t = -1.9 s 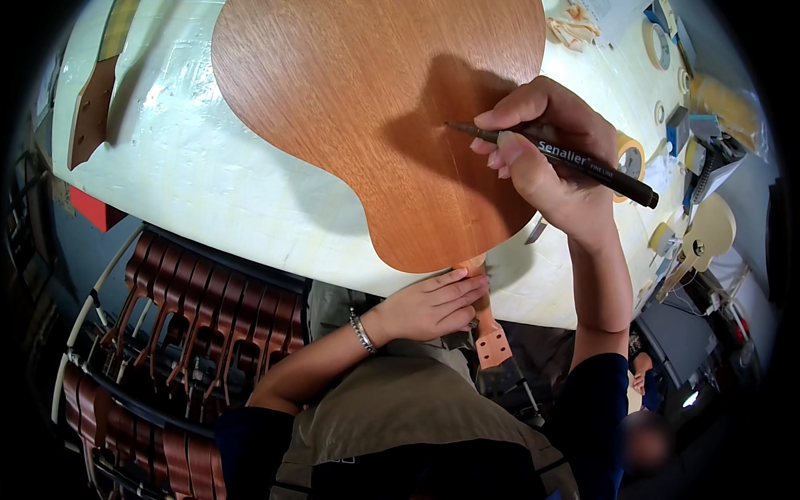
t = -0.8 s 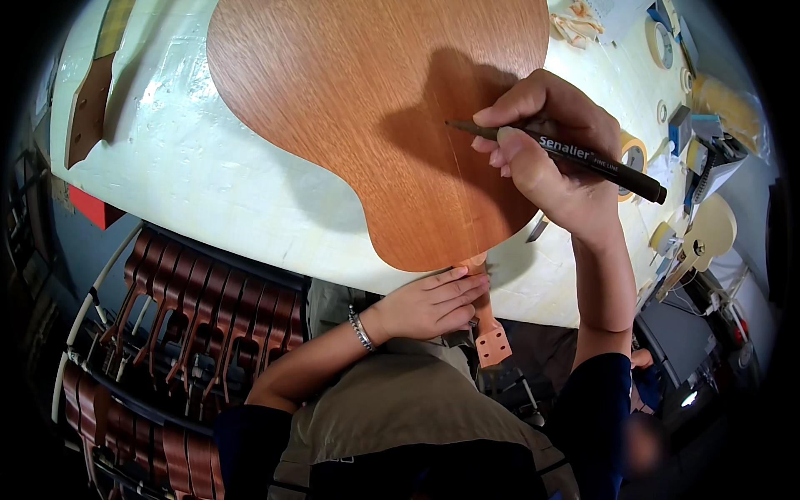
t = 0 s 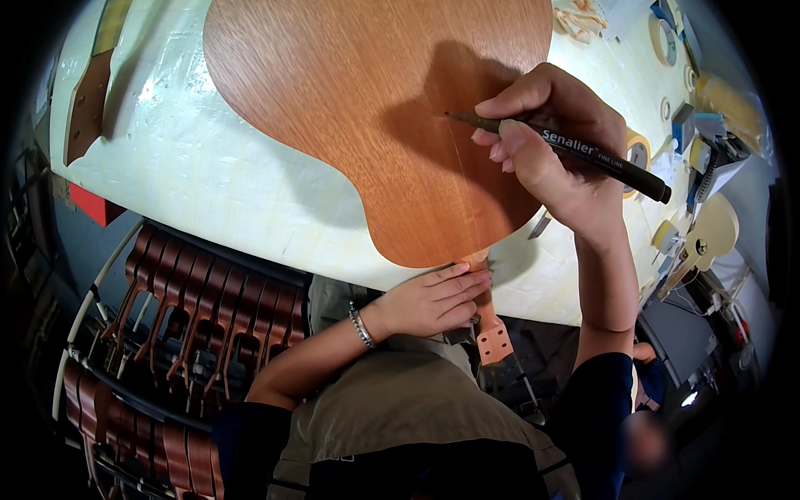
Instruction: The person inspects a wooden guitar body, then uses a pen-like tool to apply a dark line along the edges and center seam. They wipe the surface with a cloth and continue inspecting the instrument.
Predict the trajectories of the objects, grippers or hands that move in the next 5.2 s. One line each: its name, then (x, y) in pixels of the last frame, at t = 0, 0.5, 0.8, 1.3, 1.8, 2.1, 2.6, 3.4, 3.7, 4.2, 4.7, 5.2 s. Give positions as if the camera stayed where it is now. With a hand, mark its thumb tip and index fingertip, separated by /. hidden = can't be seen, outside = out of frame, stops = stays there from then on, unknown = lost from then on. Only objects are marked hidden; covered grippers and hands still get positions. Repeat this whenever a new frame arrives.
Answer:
dark Senalier fine-line pen: (562, 144) (564, 145) (565, 155) (565, 157) (564, 154) (563, 155) (563, 152) (567, 169) (566, 171) (565, 174) (565, 187) (565, 184)
right hand: (503, 130)/(494, 119) (517, 134)/(495, 121) (510, 141)/(498, 131) (515, 146)/(498, 134) (519, 147)/(497, 133) (519, 146)/(497, 132) (518, 144)/(499, 131) (512, 158)/(500, 148) (514, 160)/(500, 148) (511, 165)/(501, 154) (512, 177)/(503, 167) (511, 172)/(503, 162)

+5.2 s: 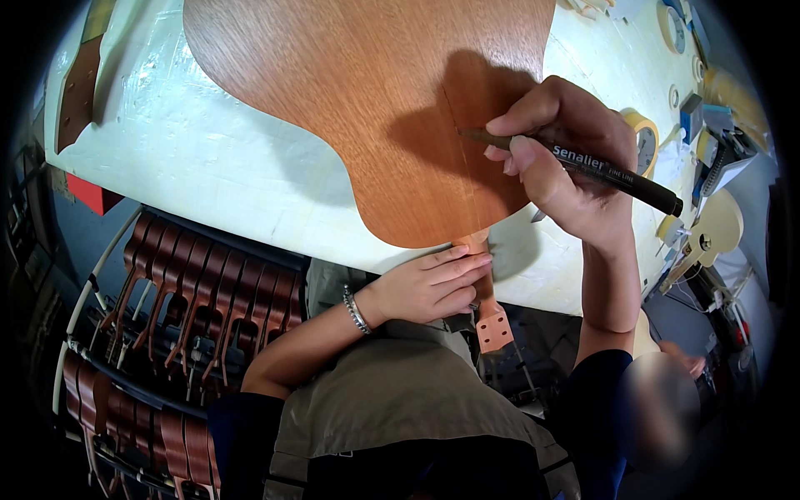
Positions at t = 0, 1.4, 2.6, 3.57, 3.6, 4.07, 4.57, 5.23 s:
dark Senalier fine-line pen: (574, 157) (572, 177) (572, 184) (571, 189) (571, 188) (569, 194) stops
right hand: (514, 142)/(505, 133) (515, 161)/(505, 150) (515, 170)/(508, 159) (527, 176)/(508, 161) (527, 176)/(508, 160) (526, 182)/(508, 166) (525, 184)/(510, 168) (523, 187)/(512, 173)

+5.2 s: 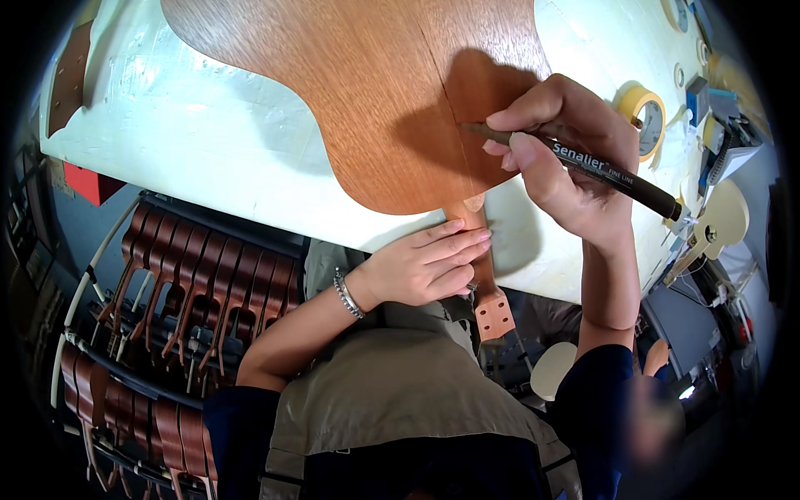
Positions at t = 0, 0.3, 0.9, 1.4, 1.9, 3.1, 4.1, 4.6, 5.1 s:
dark Senalier fine-line pen: (571, 156) (570, 156) (571, 163) (569, 171) (571, 172) (570, 185) (569, 192) (568, 197) (568, 202)
right hand: (520, 145)/(507, 130) (522, 146)/(504, 131) (521, 149)/(505, 136) (520, 158)/(504, 142) (521, 158)/(506, 143) (519, 174)/(507, 159) (520, 181)/(509, 165) (523, 183)/(510, 171) (521, 189)/(511, 175)

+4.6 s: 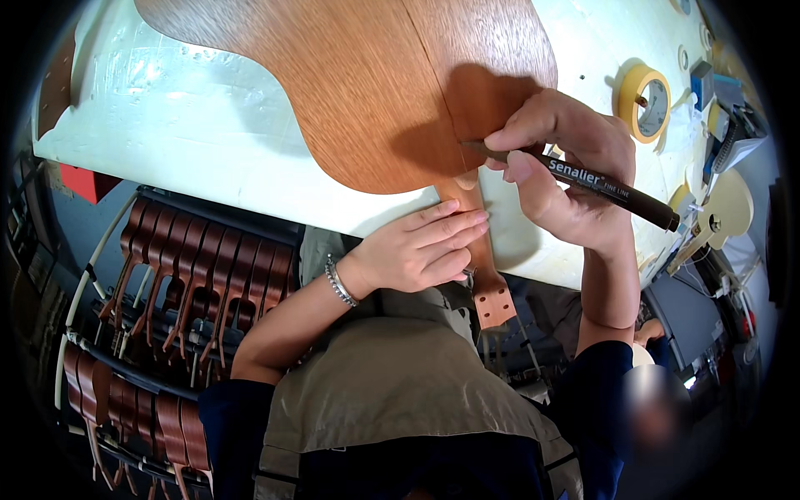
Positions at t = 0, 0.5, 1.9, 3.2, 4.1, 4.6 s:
wooden ukulele with bare four-hole headstock: (384, 60) (387, 64) hidden (394, 76) (394, 74) (390, 56)
dark Senalier fine-line pen: (571, 174) (572, 180) (570, 197) (568, 198) (568, 200) (602, 231)
right hand: (521, 159)/(506, 146) (519, 165)/(508, 150) (523, 177)/(511, 164) (520, 180)/(514, 168) (519, 183)/(516, 169) (571, 224)/(573, 205)

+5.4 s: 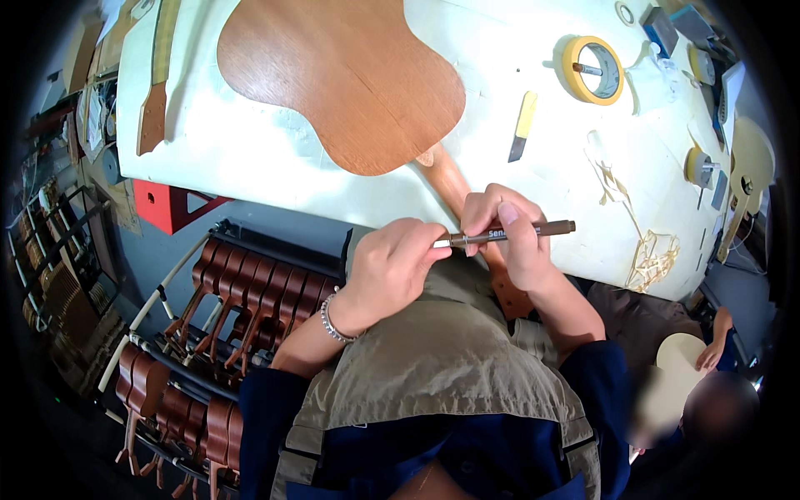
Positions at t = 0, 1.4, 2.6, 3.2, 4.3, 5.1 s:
wooden ukulele with bare four-hole headstock: (356, 75) (326, 66) (324, 76) (339, 83) (338, 89) (343, 93)
dark Senalier fine-line pen: (504, 234) (540, 59) stops
crumpled stained white cloth: hidden (515, 58) (391, 55) (450, 157) (442, 201) (434, 106)
left hand: (446, 250)/(437, 235) (356, 124)/(336, 76) (316, 135)/(278, 101) (319, 131)/(280, 97) (317, 129)/(275, 94) unknown
right hand: (503, 204)/(474, 233) (506, 50)/(513, 36) (366, 50)/(358, 43) (456, 156)/(443, 142) (457, 197)/(441, 183) (441, 113)/(426, 98)

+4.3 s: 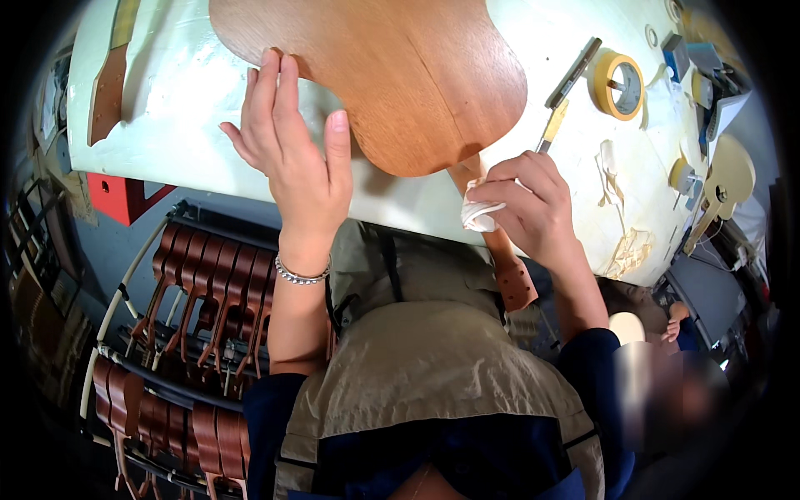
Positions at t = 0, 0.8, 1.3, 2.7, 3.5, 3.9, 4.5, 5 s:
wooden ukulele with bare four-hole headstock: (390, 65) (392, 72) (393, 76) (390, 40) (406, 48) (387, 34) (401, 21) (394, 23)
crumpled stained white cloth: (480, 207) (481, 101) (372, 24) (532, 11) stops
right hand: (490, 201)/(481, 189) (492, 112)/(488, 95) (399, 12)/outside (549, 264)/(541, 251) (543, 271)/(513, 248) (542, 268)/(519, 244) stops

